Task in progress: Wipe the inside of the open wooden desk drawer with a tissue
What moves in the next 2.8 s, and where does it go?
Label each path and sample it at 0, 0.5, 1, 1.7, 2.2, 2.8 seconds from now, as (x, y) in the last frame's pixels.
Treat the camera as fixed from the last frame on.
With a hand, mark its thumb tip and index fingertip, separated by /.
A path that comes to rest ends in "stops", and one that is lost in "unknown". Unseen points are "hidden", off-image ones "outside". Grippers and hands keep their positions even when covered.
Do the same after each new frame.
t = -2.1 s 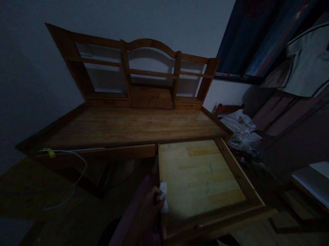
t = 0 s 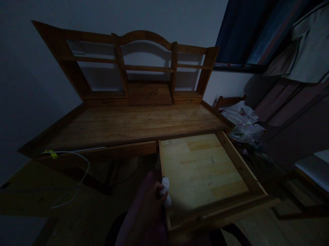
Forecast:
crumpled white tissue: (166, 190) (165, 190) (165, 182) (161, 156) (162, 168) (161, 168)
left hand: (166, 192)/(163, 194) (167, 191)/(163, 193) (166, 184)/(162, 184) (164, 157)/(160, 158) (165, 169)/(161, 170) (164, 169)/(160, 170)

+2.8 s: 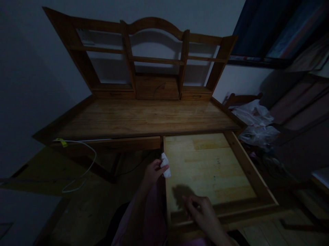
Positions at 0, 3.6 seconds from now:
right hand: (185, 197)/(187, 214) (189, 240)/outside

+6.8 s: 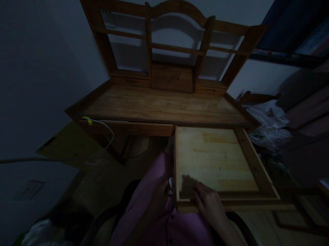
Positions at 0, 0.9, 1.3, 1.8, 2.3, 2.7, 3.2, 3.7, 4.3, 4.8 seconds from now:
crumpled white tissue: (172, 183) (173, 171) (175, 146) (172, 146) (173, 147) (176, 149) (176, 149) stops

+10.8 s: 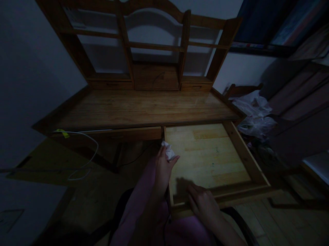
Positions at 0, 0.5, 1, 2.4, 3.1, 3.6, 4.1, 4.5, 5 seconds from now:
left hand: (176, 156)/(168, 145) (172, 158)/(169, 147) (169, 153)/(169, 153) (167, 154)/(166, 155) (166, 154)/(170, 150) (163, 150)/(166, 147) (169, 154)/(165, 148) (170, 153)/(165, 147) (170, 156)/(165, 146)

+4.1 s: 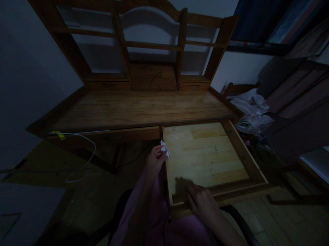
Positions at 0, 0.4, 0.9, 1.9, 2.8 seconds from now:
crumpled white tissue: (165, 150) (166, 148) (165, 150) (165, 150) (161, 140)
left hand: (167, 153)/(164, 147) (168, 152)/(163, 147) (169, 156)/(164, 146) (168, 156)/(163, 146) (160, 139)/(160, 136)

